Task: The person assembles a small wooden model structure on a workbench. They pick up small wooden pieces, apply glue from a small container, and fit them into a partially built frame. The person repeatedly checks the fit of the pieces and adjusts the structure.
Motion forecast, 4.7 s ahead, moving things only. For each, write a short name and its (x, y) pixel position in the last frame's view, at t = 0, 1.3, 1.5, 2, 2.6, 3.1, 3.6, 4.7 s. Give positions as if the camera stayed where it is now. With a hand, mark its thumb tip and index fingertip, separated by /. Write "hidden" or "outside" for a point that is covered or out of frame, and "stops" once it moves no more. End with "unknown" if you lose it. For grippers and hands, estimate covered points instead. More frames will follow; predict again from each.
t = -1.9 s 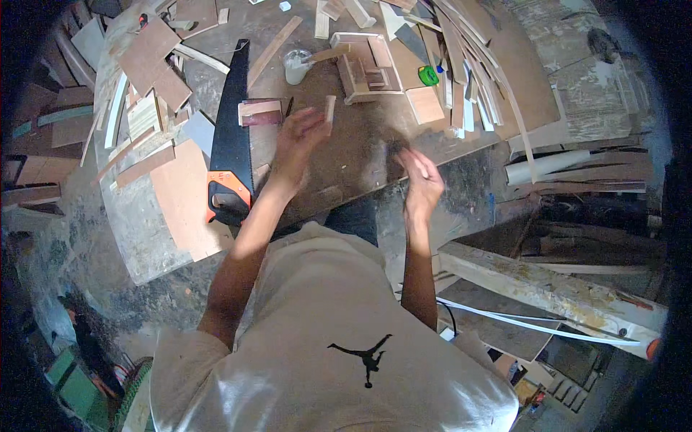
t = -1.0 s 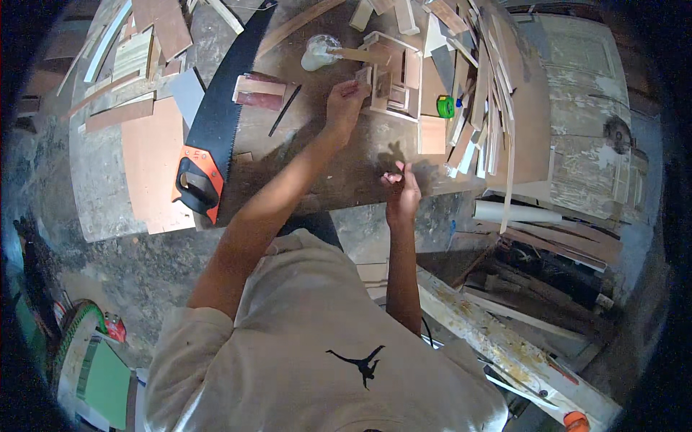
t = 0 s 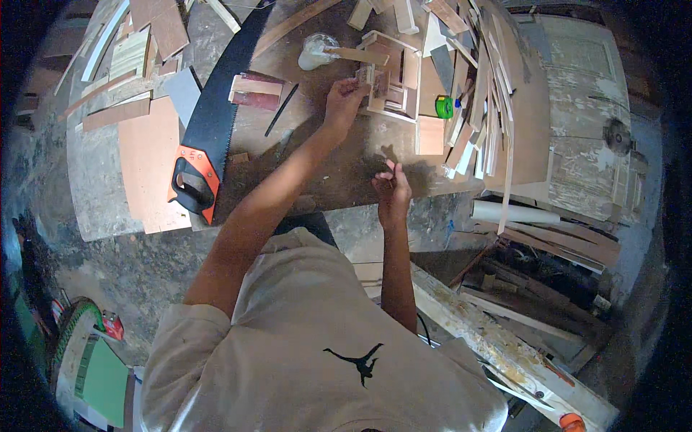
right hand: (402, 166)/(389, 162) (394, 103)/(401, 94) (389, 103)/(394, 96) (386, 100)/(391, 94) stops

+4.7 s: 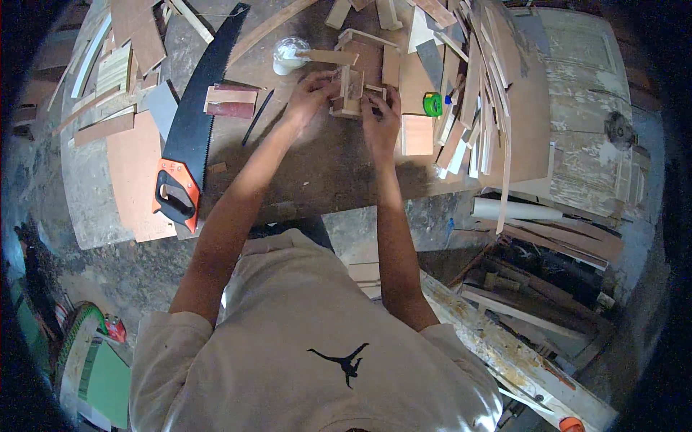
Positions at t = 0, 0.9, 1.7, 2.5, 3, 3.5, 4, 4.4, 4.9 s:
flat wooden glue stick: (327, 57) (327, 57) (335, 71) (325, 80) (317, 76) (323, 87) (322, 93) (320, 96) (324, 99)
left hand: (337, 84)/(334, 74) (302, 97)/(297, 100) (286, 72)/(265, 39) (317, 91)/(312, 97) (305, 91)/(302, 89) (311, 101)/(306, 102) (307, 108)/(301, 114) (308, 112)/(305, 113) (312, 118)/(308, 121)
right hand: (364, 100)/(370, 95) (378, 94)/(387, 88) (350, 115)/(360, 97) (324, 175)/(326, 155) (330, 178)/(334, 158) (333, 179)/(335, 159) (329, 181)/(334, 161) stops

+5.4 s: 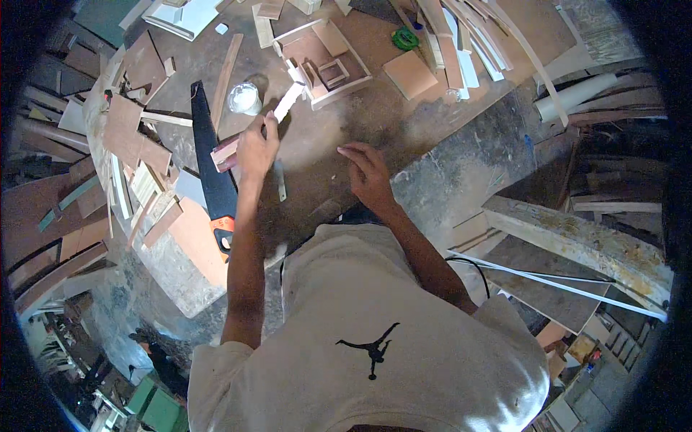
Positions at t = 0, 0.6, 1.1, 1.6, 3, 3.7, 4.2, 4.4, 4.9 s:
flat wooden glue stick: (287, 104) (286, 100) (279, 96) (278, 91) (272, 90) (235, 108) (230, 121) (226, 119) (241, 140)
left hand: (271, 115)/(267, 123) (269, 108)/(261, 112) (263, 102)/(257, 107) (263, 96)/(254, 104) (255, 96)/(249, 101) (230, 118)/(220, 120) (226, 129)/(225, 124) (219, 130)/(224, 131) (239, 158)/(250, 159)
right hand: (353, 167)/(343, 151) (353, 167)/(344, 150) (354, 163)/(344, 151) (353, 163)/(343, 149) (356, 162)/(347, 150) (353, 152)/(348, 142) (346, 119)/(341, 109) (313, 119)/(300, 104) (260, 141)/(238, 113)

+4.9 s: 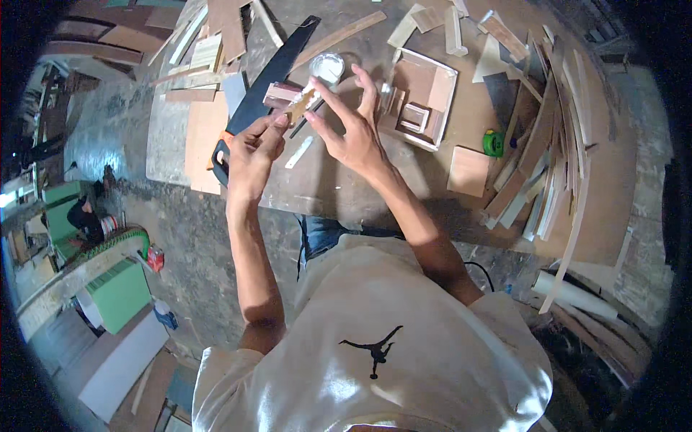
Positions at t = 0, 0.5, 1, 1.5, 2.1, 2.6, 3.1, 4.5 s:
flat wooden glue stick: (299, 104) (306, 83) stops
left hand: (284, 118)/(292, 124) (295, 99)/(298, 99) (297, 90)/(278, 84) (408, 149)/(370, 96) (404, 145)/(377, 105) (405, 144)/(378, 102) stops
right hand: (311, 119)/(316, 84) (448, 67)/(426, 54) (415, 70)/(390, 66) (408, 79)/(375, 91) (407, 98)/(379, 105) (406, 93)/(380, 108) (399, 83)/(378, 112) (409, 65)/(387, 89)

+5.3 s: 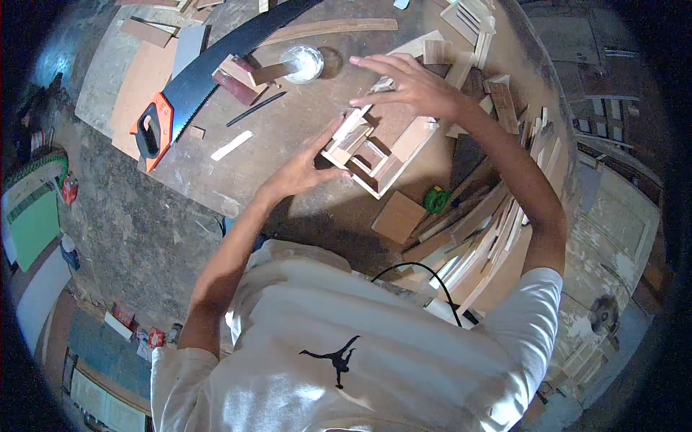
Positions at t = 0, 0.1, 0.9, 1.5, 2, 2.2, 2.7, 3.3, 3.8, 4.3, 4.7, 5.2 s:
right hand: (394, 104)/(356, 105) (387, 107)/(350, 110) (391, 115)/(352, 122) (398, 110)/(359, 112) (378, 108)/(341, 134) (368, 109)/(337, 140) (401, 97)/(362, 108) (411, 103)/(391, 81) (336, 160)/(384, 116) (346, 155)/(388, 116) (346, 156)/(383, 112) (347, 156)/(381, 111)

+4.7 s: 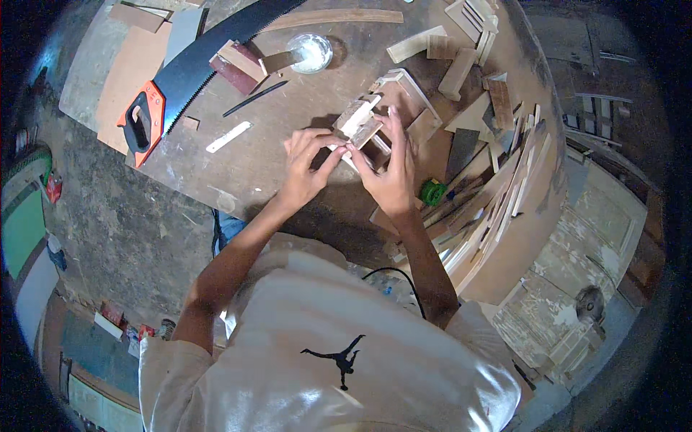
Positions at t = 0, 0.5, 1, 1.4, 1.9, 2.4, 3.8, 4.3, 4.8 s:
left hand: (339, 153)/(336, 142) (337, 156)/(336, 143) (337, 156)/(337, 144) (336, 155)/(336, 143) (336, 156)/(335, 144) (336, 156)/(336, 144) (336, 156)/(335, 144) (298, 142)/(314, 128) (260, 121)/(343, 110)
right hand: (352, 149)/(392, 106) (352, 149)/(390, 105) (349, 148)/(388, 103) (349, 148)/(387, 105) (349, 149)/(387, 106) (349, 148)/(387, 110) (350, 148)/(397, 112) (403, 164)/(409, 129) (311, 221)/(301, 185)

